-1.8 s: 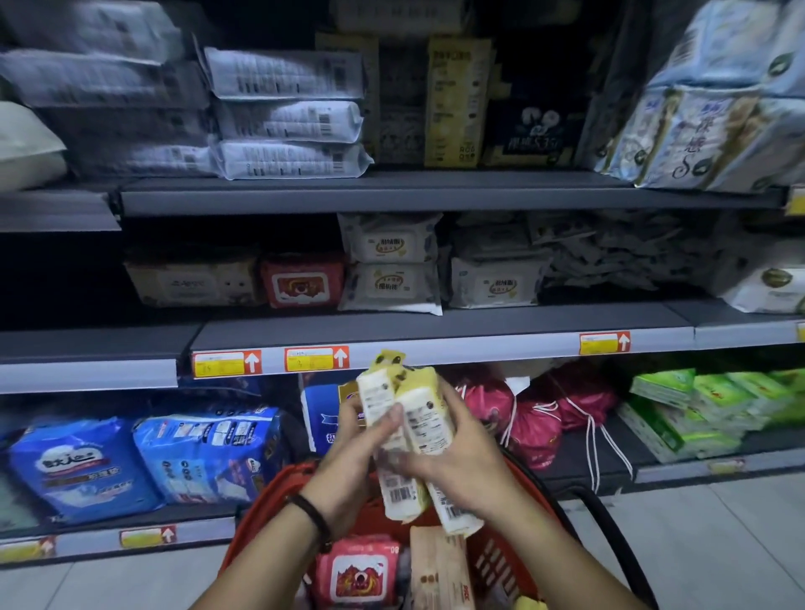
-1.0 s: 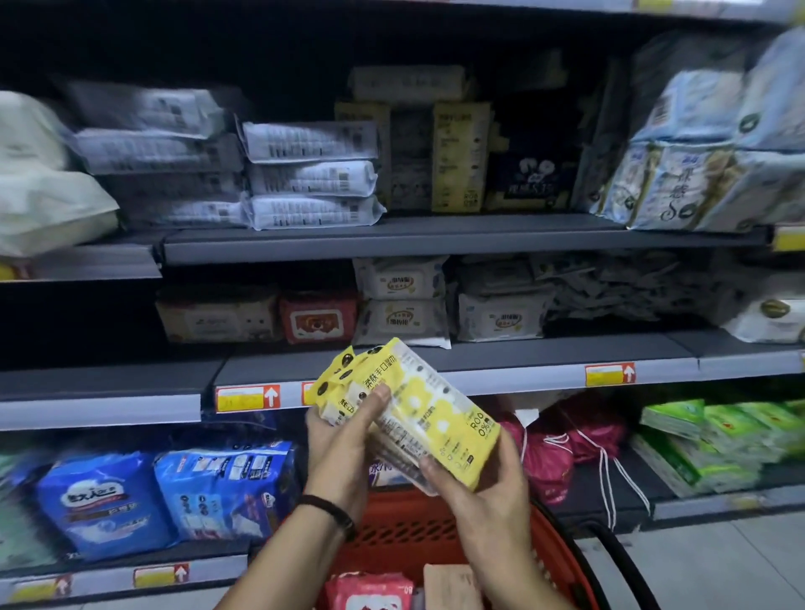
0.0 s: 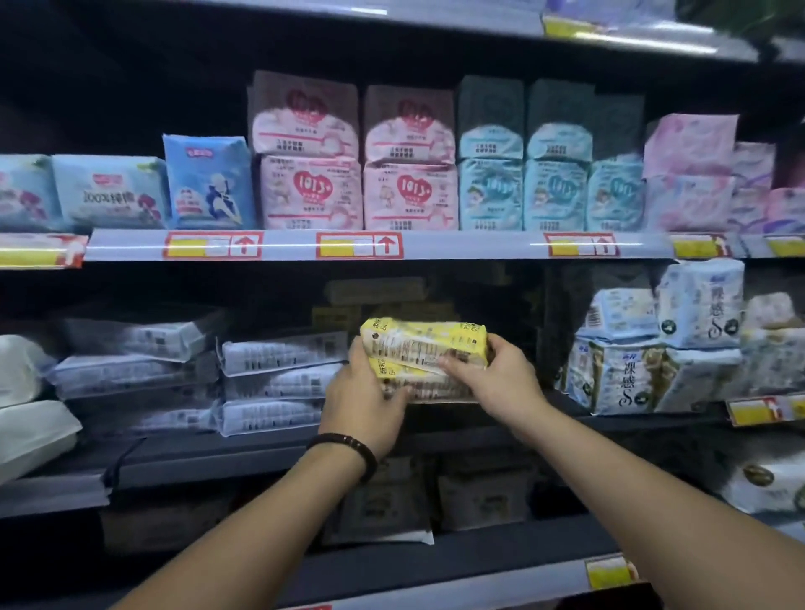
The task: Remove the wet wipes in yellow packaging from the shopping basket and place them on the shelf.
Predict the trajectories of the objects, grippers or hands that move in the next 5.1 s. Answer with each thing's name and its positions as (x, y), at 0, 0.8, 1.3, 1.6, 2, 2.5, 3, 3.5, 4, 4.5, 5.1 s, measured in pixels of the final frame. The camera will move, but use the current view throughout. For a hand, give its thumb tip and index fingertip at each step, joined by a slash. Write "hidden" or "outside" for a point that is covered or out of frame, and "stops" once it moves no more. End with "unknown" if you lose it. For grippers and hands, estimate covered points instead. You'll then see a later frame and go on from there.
yellow wet wipes pack: (424, 343) (402, 371) stops
yellow wet wipes pack: (425, 381) (405, 400) stops
left hand: (405, 388)/(367, 337) (429, 446)/(400, 381) outside outside outside outside outside outside outside outside outside
right hand: (439, 361)/(459, 348) (417, 387)/(437, 378) (451, 580)/(453, 591) outside outside outside outside outside outside outside outside

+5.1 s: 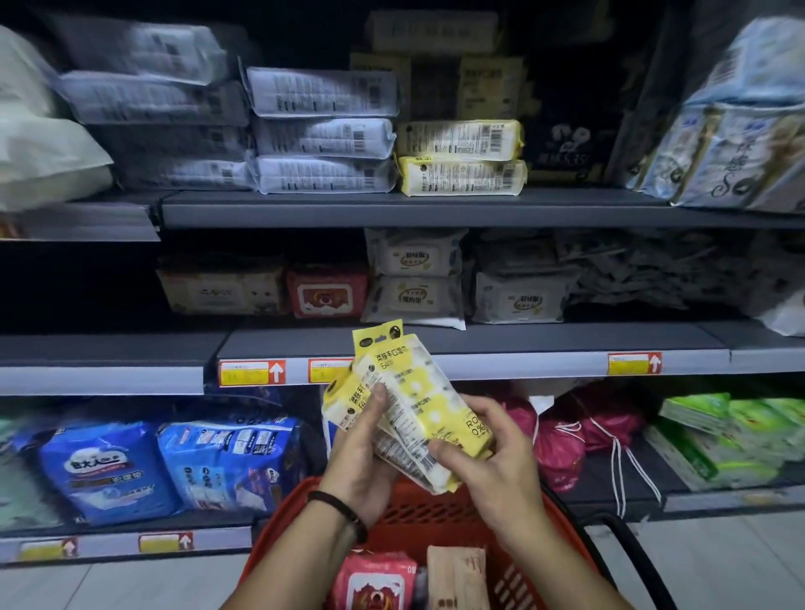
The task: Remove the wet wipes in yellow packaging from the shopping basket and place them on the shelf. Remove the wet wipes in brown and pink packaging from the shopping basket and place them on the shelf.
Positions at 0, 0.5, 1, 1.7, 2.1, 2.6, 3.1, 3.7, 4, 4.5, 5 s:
yellow wet wipes pack: (377, 430) (355, 430) (435, 276) (465, 120) (486, 106) stops
yellow wet wipes pack: (421, 400) (385, 394) (466, 230) (473, 63) (487, 65) stops
brown wet wipes pack: (457, 581) (457, 581) (457, 581) (457, 581) (457, 581) (457, 581) outside outside (470, 598) (395, 535) (377, 496)
left hand: (387, 388)/(405, 386) (367, 384)/(372, 389) (439, 268)/(399, 220) (446, 97)/(410, 73) (440, 120)/(421, 102) (382, 587)/(375, 564) (395, 608)/(378, 578) (389, 587)/(365, 558) (385, 559)/(362, 548) (411, 493)/(417, 496) (334, 425)/(371, 462)
right hand: (431, 453)/(452, 412) (381, 492)/(460, 385) (484, 295)/(584, 210) (521, 75)/(531, 90) (545, 87)/(581, 63) (467, 548)/(473, 534) outside/(497, 593) outside/(474, 595) (505, 608)/(495, 557) (395, 516)/(418, 480) (434, 421)/(424, 433)

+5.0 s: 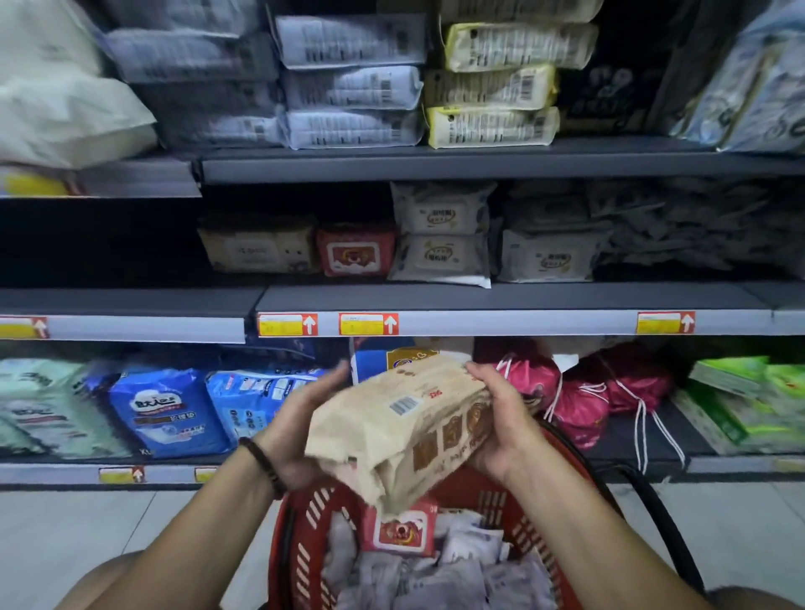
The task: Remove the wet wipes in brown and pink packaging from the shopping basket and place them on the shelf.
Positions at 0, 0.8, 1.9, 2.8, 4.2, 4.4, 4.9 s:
brown wet wipes pack: (402, 428) (288, 279) (231, 275) stops
pink wet wipes pack: (400, 528) (400, 528) (400, 528) (397, 517) (379, 299) (362, 254) (343, 277)
left hand: (363, 364)/(397, 401) (236, 280)/(222, 261) (305, 349)/(305, 335) (385, 485)/(386, 473) (352, 303)/(337, 296) (345, 280)/(325, 252) (339, 303)/(329, 281)
right hand: (457, 367)/(447, 380) (331, 324)/(357, 297) (379, 397)/(373, 390) (405, 529)/(418, 518) (384, 324)/(416, 289) (375, 273)/(393, 235) (361, 286)/(371, 263)

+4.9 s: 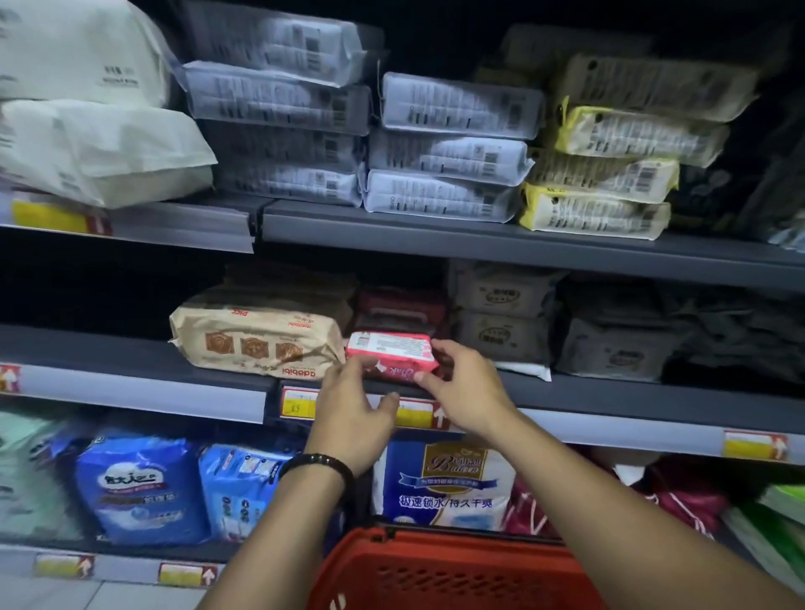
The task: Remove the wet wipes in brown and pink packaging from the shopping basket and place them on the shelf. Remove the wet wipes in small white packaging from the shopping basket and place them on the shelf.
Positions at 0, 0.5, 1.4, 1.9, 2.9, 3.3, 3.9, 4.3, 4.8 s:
small white wet wipes pack: hidden outside outside outside (550, 524) (553, 530) (554, 501) (567, 525) (542, 347)
small white wet wipes pack: hidden outside outside outside (507, 568) (476, 475) (481, 453) (492, 437) (420, 408)
left hand: (393, 393)/(381, 363) outside/(426, 601) outside outside (494, 464)/(518, 499) (491, 461)/(500, 464) (522, 474)/(513, 457) (515, 451)/(511, 444) (444, 414)/(422, 405)
right hand: (415, 370)/(426, 342) outside outside outside (552, 534)/(562, 473) (569, 536)/(574, 472) (544, 543)/(573, 486) (549, 574)/(572, 450) (520, 343)/(584, 350)

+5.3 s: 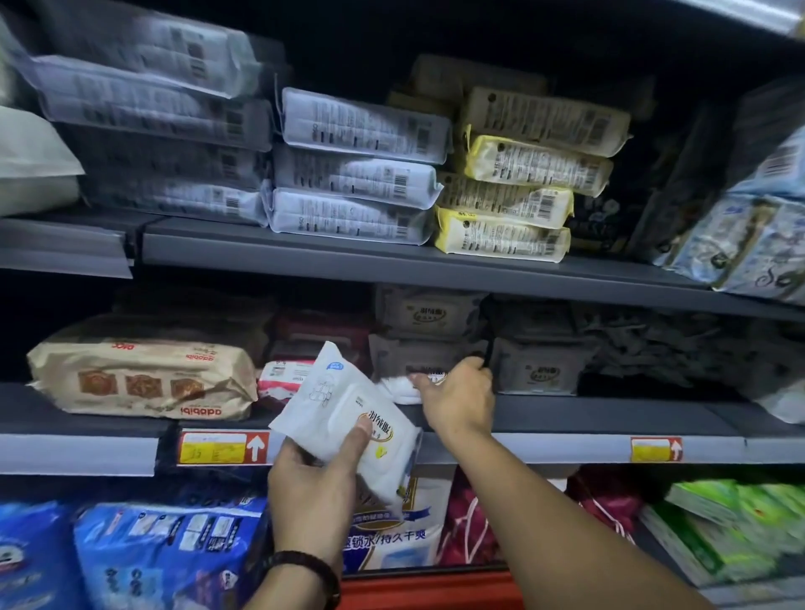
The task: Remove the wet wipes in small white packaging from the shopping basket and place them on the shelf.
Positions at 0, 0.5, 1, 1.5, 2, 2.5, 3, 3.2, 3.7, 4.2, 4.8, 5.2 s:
small white wet wipes pack: (413, 387) (443, 390) hidden hidden hidden hidden hidden hidden hidden hidden hidden hidden
small white wet wipes pack: (348, 425) (404, 447) (473, 375) (442, 386) stops
left hand: (370, 423)/(346, 418) (397, 452)/(386, 431) (434, 387)/(412, 357) (441, 470)/(434, 392) (455, 534)/(448, 487) outside outside outside outside outside/(386, 578) outside/(375, 608) outside/(377, 597)
right hand: (415, 372)/(463, 369) (482, 406)/(496, 406) (499, 402)/(511, 374) (471, 387)/(486, 374) (502, 434)/(509, 400) outside outside outside outside outside outside outside

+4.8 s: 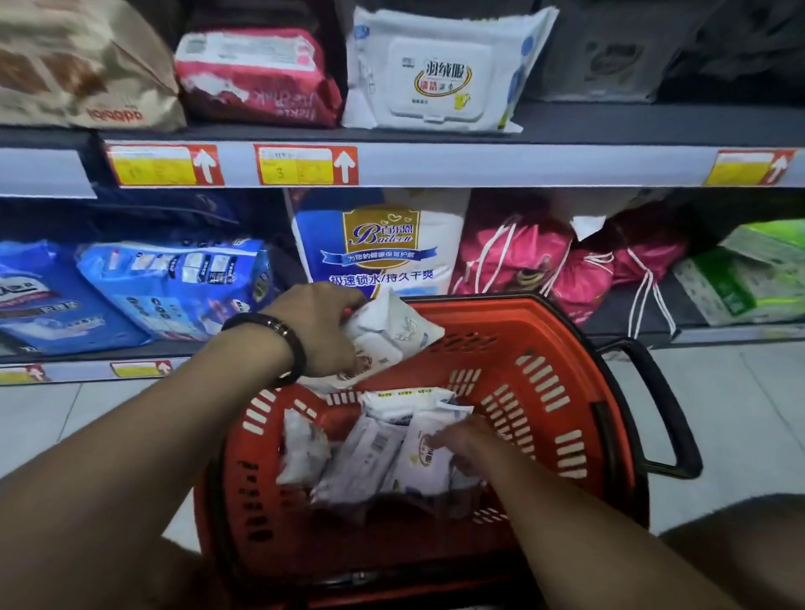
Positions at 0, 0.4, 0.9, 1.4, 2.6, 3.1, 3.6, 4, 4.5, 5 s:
small white wet wipes pack: (371, 342) (373, 333) (342, 282) (355, 237) (491, 129) (590, 127) (727, 29) (654, 67) (651, 73) (648, 77)
small white wet wipes pack: (428, 450) (421, 442) (485, 322) (471, 274) (663, 47) (652, 51) hidden hidden hidden hidden
left hand: (363, 360)/(369, 324) (376, 353)/(368, 313) (358, 299)/(353, 268) (432, 249)/(420, 235) (478, 100)/(475, 112) (580, 94)/(561, 89) (674, 28)/(659, 2) (664, 162)/(679, 45) (631, 195)/(659, 67) (365, 406)/(310, 399)
right hand: (424, 448)/(441, 435) (410, 447)/(425, 413) (492, 285)/(482, 278) (473, 223)/(467, 191) (615, 58)/(715, 25) (677, 21)/(717, 20) (762, 64)/(761, 41) (683, 80)/(689, 94) (697, 85)/(703, 81) (438, 353)/(451, 344)

